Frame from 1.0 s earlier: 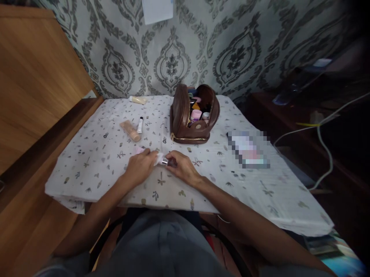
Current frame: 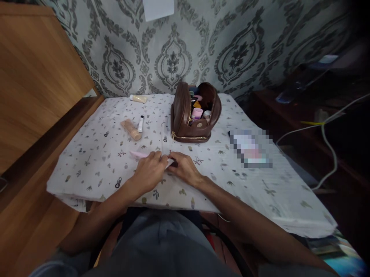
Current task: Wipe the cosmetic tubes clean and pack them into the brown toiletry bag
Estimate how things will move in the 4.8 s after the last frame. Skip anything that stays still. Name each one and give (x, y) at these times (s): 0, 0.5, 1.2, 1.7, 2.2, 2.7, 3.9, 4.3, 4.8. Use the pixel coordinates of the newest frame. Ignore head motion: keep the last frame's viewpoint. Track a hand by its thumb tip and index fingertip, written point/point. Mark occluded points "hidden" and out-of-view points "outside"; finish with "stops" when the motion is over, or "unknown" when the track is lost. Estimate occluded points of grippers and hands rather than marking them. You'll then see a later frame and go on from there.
pink cosmetic tube: (147, 155) (151, 160) (143, 162) (149, 165) (139, 164) (149, 166) (150, 167) (146, 171) (156, 169)
white wipe: (168, 162) (131, 157) (161, 167) (135, 164) (166, 169) (130, 164) (139, 166) (121, 177) (156, 169)
left hand: (165, 163)/(164, 161) (129, 158)/(131, 152) (151, 170)/(157, 163) (132, 167)/(133, 160) (161, 168)/(162, 160) (129, 166)/(130, 158) (142, 170)/(140, 161) (123, 169)/(125, 174) (156, 170)/(155, 168)
right hand: (167, 166)/(166, 162) (168, 167)/(166, 162) (165, 170)/(162, 165) (163, 170)/(162, 164) (165, 170)/(162, 165) (162, 171)/(161, 166) (165, 173)/(163, 159) (162, 174)/(159, 168) (164, 175)/(161, 163)

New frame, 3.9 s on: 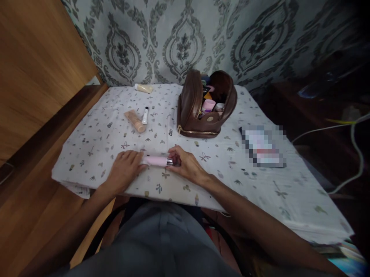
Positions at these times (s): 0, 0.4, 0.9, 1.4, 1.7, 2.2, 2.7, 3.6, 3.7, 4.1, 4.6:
pink cosmetic tube: (154, 161) (150, 164) (160, 163) (151, 168) (150, 170) (140, 162) (147, 158) (178, 143) (189, 139) (248, 115) (262, 42)
white wipe: (142, 159) (124, 169) (160, 164) (134, 170) (143, 166) (136, 148) (123, 151) (162, 148) (166, 147) (202, 123) (204, 81)
left hand: (146, 164)/(144, 155) (126, 161)/(129, 166) (161, 165)/(159, 162) (136, 159)/(132, 169) (143, 159)/(138, 169) (141, 142)/(143, 144) (128, 144)/(134, 136) (171, 121)/(168, 129) (175, 117)/(173, 126) (219, 96)/(212, 108) (217, 79)/(210, 82)
right hand: (169, 168)/(167, 154) (166, 169)/(163, 162) (168, 169)/(166, 157) (161, 169)/(163, 159) (158, 168)/(162, 159) (139, 163)/(148, 142) (148, 167)/(147, 162) (194, 160)/(191, 141) (223, 149)/(212, 136) (333, 93)/(288, 102) (292, 14)/(273, 37)

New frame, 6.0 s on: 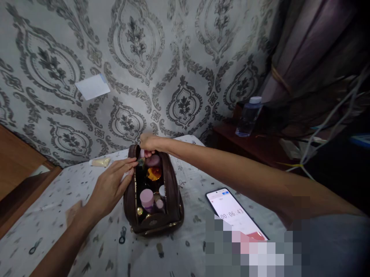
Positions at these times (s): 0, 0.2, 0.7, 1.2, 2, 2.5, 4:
cream tube with white cap: (100, 162) (100, 162) (100, 162) (100, 162) (100, 162) (100, 166) outside
white wipe: (124, 177) (125, 176) (125, 178) hidden hidden hidden outside
left hand: (133, 171)/(139, 165) (133, 170)/(139, 165) (131, 170)/(138, 165) (101, 177)/(112, 170) (95, 167)/(101, 160) (97, 173)/(97, 166) (67, 240)/(87, 243)
right hand: (143, 149)/(142, 156) (141, 147)/(141, 155) (139, 149)/(141, 156) (143, 141)/(146, 146) outside outside outside

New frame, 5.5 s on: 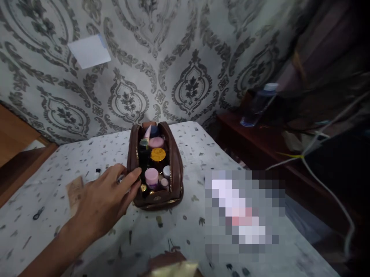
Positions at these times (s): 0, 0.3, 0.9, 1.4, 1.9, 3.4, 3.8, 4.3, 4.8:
cream tube with white cap: hidden hidden hidden (129, 267) (109, 236) (111, 223) (123, 234) (110, 248) (103, 244)
white wipe: (121, 179) (120, 190) (115, 193) outside (83, 276) (102, 270) (99, 274) (82, 264) (87, 265)
left hand: (137, 180)/(138, 169) (130, 180)/(136, 170) (124, 187)/(131, 171) (83, 256)/(117, 245) (76, 245)/(96, 221) (117, 233)/(121, 210) (123, 245)/(126, 232) (98, 220)/(103, 221) unknown

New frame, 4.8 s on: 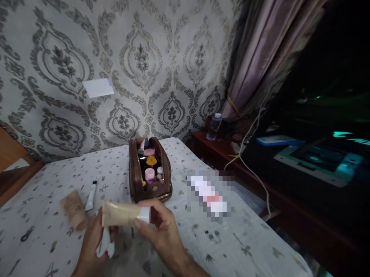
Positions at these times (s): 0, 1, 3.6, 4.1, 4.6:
cream tube with white cap: (125, 215) (149, 146) hidden (149, 143) (149, 144)
white wipe: (106, 246) (114, 249) (122, 257) (121, 259) (120, 261)
right hand: (134, 221)/(137, 209) (153, 150)/(152, 147) unknown

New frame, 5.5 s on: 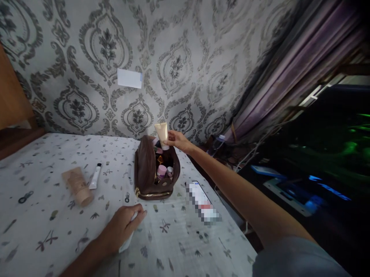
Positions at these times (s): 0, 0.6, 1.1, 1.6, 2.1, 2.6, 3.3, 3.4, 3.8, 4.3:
cream tube with white cap: (162, 135) (162, 146) (163, 149) (164, 149) (164, 147) (164, 147) (163, 146) (164, 145) (164, 146) (167, 146)
white wipe: (127, 241) (127, 243) (126, 243) (127, 244) (126, 246) (126, 247) stops
right hand: (162, 142)/(163, 135) (165, 144)/(157, 145) (160, 152)/(163, 142) (162, 156)/(161, 145) (160, 153)/(165, 149) (165, 151)/(165, 151) (165, 152)/(164, 154) (165, 153)/(164, 155) (163, 154)/(162, 155) (169, 137)/(169, 139)

